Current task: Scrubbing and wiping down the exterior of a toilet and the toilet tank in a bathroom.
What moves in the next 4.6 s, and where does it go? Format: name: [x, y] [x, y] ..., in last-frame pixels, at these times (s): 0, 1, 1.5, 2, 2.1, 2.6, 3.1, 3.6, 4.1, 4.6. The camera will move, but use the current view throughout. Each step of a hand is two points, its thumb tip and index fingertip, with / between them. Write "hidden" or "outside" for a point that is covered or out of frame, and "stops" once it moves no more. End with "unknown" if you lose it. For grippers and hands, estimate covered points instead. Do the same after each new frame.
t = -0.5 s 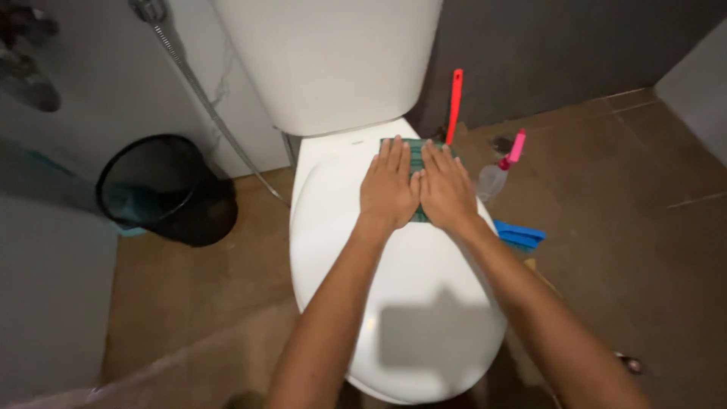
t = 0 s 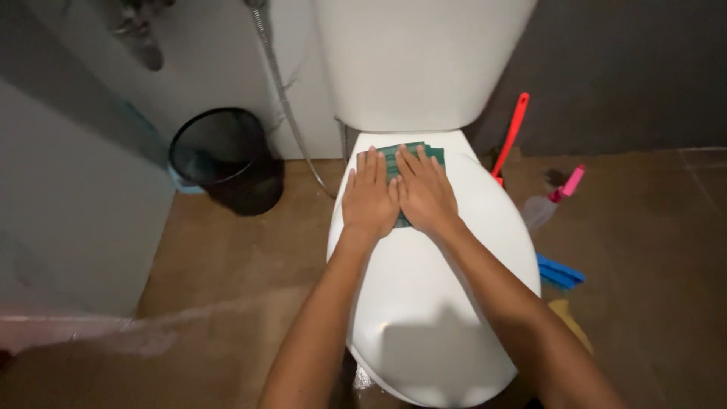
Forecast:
green folded cloth: [401, 183] [385, 245] [392, 256] [397, 249] [397, 231] [396, 187] [406, 207] [412, 182] [422, 173] [464, 198]
left hand: [395, 179]/[380, 153] [379, 248]/[354, 221] [388, 260]/[363, 232] [395, 250]/[367, 223] [395, 231]/[368, 205] [391, 184]/[369, 159] [400, 207]/[378, 178] [407, 176]/[386, 151] [421, 166]/[403, 140] [468, 196]/[458, 165]
right hand: [401, 177]/[400, 153] [384, 245]/[376, 215] [393, 257]/[384, 226] [400, 247]/[388, 217] [400, 227]/[388, 198] [396, 181]/[390, 157] [405, 204]/[403, 177] [412, 174]/[409, 150] [428, 163]/[425, 142] [475, 195]/[480, 171]

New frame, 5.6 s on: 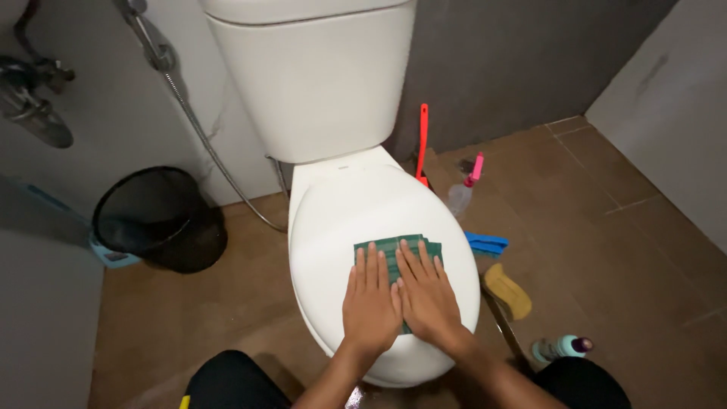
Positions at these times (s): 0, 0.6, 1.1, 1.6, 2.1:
green folded cloth: [399, 282] [377, 207] [376, 217] [384, 273] [365, 203]
left hand: [395, 285]/[379, 254] [375, 204]/[357, 180] [374, 219]/[355, 195] [381, 273]/[360, 246] [364, 201]/[343, 180]
right hand: [401, 283]/[399, 251] [380, 202]/[375, 178] [378, 214]/[375, 189] [387, 270]/[379, 240] [368, 197]/[361, 174]

